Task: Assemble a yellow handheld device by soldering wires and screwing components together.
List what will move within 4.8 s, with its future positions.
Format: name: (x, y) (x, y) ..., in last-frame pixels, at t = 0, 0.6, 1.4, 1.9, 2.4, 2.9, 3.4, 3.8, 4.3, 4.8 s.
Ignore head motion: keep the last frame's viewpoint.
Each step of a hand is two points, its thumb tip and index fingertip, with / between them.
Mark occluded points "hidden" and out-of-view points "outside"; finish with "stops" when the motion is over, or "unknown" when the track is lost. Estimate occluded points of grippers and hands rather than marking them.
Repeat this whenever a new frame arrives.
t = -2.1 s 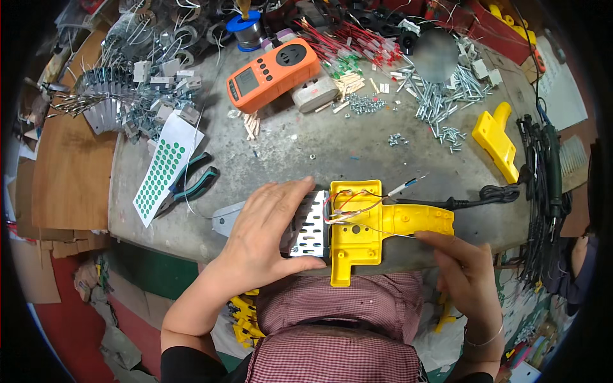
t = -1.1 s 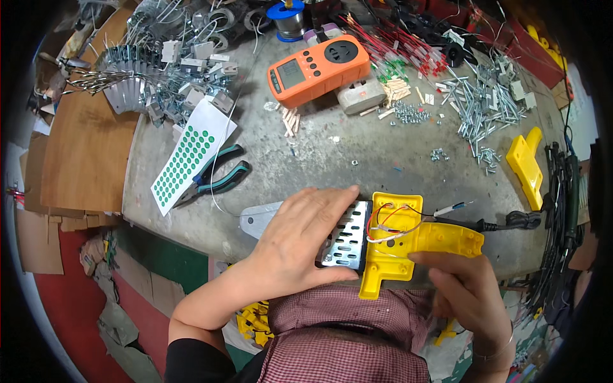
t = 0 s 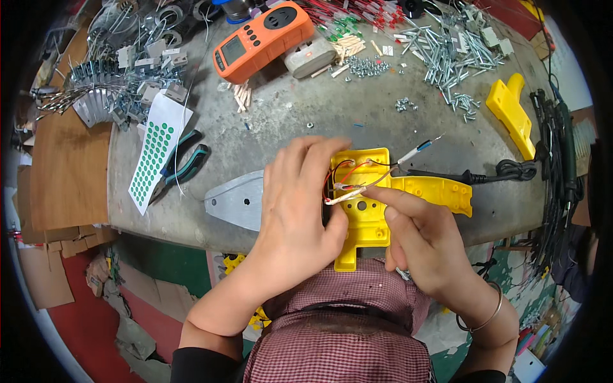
small white and metal thermostat: (402, 273) (392, 282) (378, 293) (389, 253) (370, 215) (366, 224) (363, 221) stops
black and orange soldering iron: hidden hidden hidden hidden hidden outside outside (507, 171) (480, 164) (483, 163)
thin silver solder wire: (179, 188) (179, 188) (179, 188) (179, 188) (179, 188) (179, 188) (166, 176) (187, 194) (187, 180) (184, 162)
left hand: (328, 202)/(342, 147) (325, 202)/(330, 144) (345, 288)/(358, 269) (351, 268)/(365, 224) (360, 274)/(392, 242) (345, 280)/(373, 249) (255, 187)/(248, 175) (311, 225)/(315, 214) (317, 217)/(324, 205) (331, 213)/(334, 189)
right hand: (391, 215)/(366, 199) (348, 300)/(345, 250) (348, 303)/(354, 241) (391, 282)/(381, 236) (382, 232)/(371, 195) (469, 63)/(463, 51) outside (553, 129)/(529, 136) (523, 126)/(500, 133) (525, 128)/(503, 134)

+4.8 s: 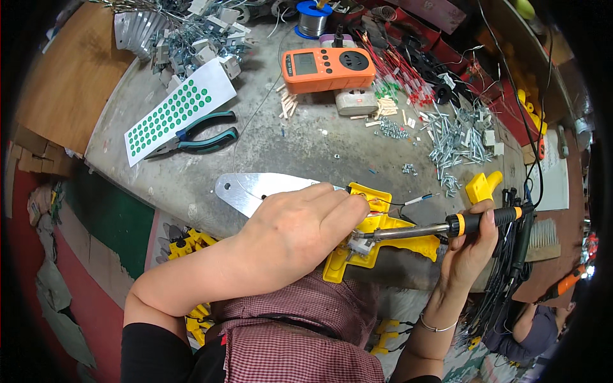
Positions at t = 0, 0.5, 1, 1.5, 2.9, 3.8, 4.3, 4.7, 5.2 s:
black and orange soldering iron: (457, 225) (454, 226) (455, 225) (459, 229) (467, 239) stops
thin silver solder wire: (238, 137) (191, 160) (199, 146) (199, 146) (199, 146) (199, 146) (199, 146) (199, 146) (200, 141)
left hand: (339, 230)/(358, 211) (298, 161)/(314, 140) (353, 226)/(360, 219) (353, 229)/(361, 222) (348, 232)/(360, 227) (349, 231)/(364, 215) (352, 233)/(366, 213) (352, 234)/(360, 202) (272, 181)/(277, 164)
right hand: (492, 210)/(474, 211) (490, 209)/(474, 213) (490, 209)/(473, 213) (494, 213)/(477, 216) (500, 224)/(482, 231) (500, 225)/(483, 232) (501, 228)/(483, 235) (500, 229)/(484, 234) (497, 225)/(481, 232)

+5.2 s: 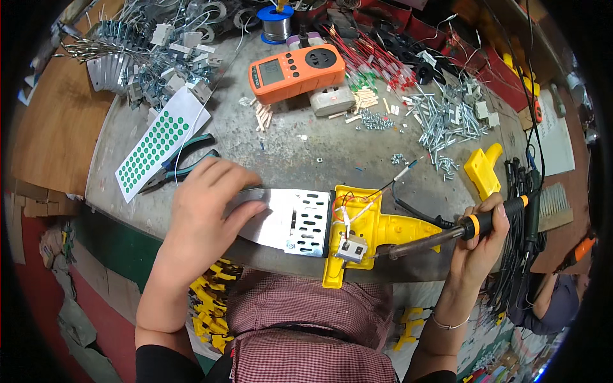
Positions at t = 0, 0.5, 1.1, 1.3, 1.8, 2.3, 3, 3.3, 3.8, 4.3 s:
thin silver solder wire: (177, 172) (212, 169) (225, 169) (227, 166) (234, 162) (219, 175) stops
left hand: (256, 198)/(257, 180) (277, 233)/(294, 225) (322, 248)/(343, 237) (321, 249)/(343, 238) (332, 253)/(354, 237) (296, 131)/(307, 114) (373, 228)/(375, 214) (367, 232)/(383, 212) (360, 230)/(368, 216) (361, 227)/(367, 215)

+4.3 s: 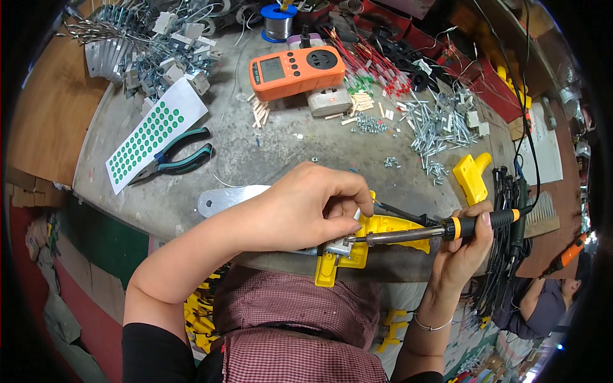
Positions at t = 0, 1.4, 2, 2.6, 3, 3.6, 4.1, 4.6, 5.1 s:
black and orange soldering iron: (452, 228) (371, 13) (374, 19) stops
black power cord: (422, 219) (420, 218) (429, 219) (434, 217) (434, 217) (435, 219) (442, 223) stops
left hand: (355, 227)/(361, 215) (358, 232)/(367, 217) (350, 232)/(361, 215) (352, 235)/(361, 217) (351, 234)/(360, 220) (348, 237)/(357, 230) (346, 222)/(350, 211) (339, 242)/(342, 232) (324, 233)/(336, 216)
right hand: (487, 212)/(470, 216) (379, 32)/(386, 14) (353, 274)/(377, 237) (334, 265)/(351, 239) (336, 264)/(352, 240) stops

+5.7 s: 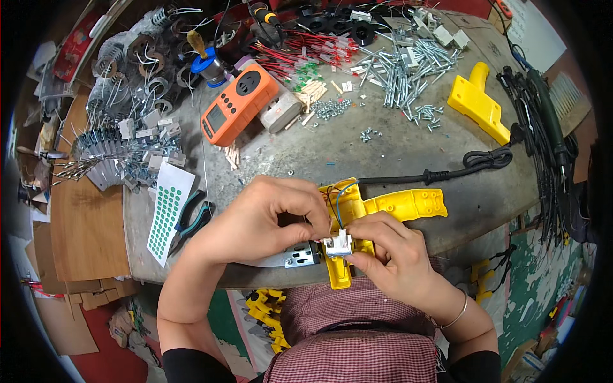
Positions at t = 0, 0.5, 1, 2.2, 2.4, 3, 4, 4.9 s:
yellow device housing with metal heating plate: (333, 224) (333, 224) (333, 224) (315, 226) (323, 227) (329, 224) (329, 233) (324, 240)
small white and metal thermostat: (338, 245) (338, 247) (343, 242) (342, 228) (349, 223) (351, 218) (344, 240) (344, 240)
left hand: (311, 241)/(320, 236) (323, 248)/(322, 237) (340, 296)/(337, 279) (351, 281)/(348, 278) (354, 285)/(353, 276) (357, 283)/(356, 274) (331, 303)/(314, 275) (308, 271)/(289, 215)
right hand: (351, 260)/(354, 234) (352, 260)/(353, 236) (341, 258)/(360, 221) (353, 232)/(341, 197) (364, 240)/(359, 202) (370, 233)/(356, 201) (393, 139)/(399, 133) (382, 254)/(375, 235)

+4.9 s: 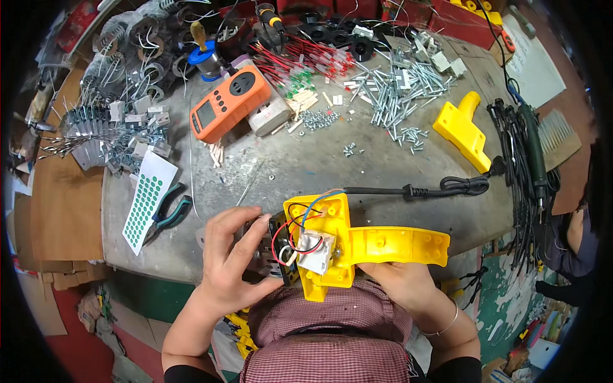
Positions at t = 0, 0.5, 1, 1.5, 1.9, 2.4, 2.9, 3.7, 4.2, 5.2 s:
yellow device housing with metal heating plate: (297, 245) (310, 231) (328, 237) (325, 231) (328, 228) (311, 225) (312, 231) (335, 252) stops
small white and metal thermostat: (316, 251) (324, 243) hidden hidden hidden (324, 237) hidden hidden hidden hidden
dark green electric screwdriver: (533, 148) (533, 148) (533, 148) (533, 148) (533, 148) (533, 148) (533, 148) (554, 209) (512, 188) (514, 184)
left hand: (280, 274)/(266, 219) (312, 286)/(310, 246) (322, 271)/(329, 245) (315, 268)/(331, 237) (319, 269)/(334, 242) (303, 268)/(309, 245) (304, 250)/(304, 219) (324, 258)/(333, 233) (321, 260)/(328, 237) (323, 260)/(327, 238)
right hand: (353, 264)/(347, 245) (340, 272)/(342, 232) (340, 275)/(343, 236) (323, 262)/(343, 227) (328, 261)/(340, 235) (341, 249)/(344, 224) (421, 289)/(412, 201) (568, 225)/(554, 120) (495, 219)/(523, 150) (505, 217)/(507, 162)

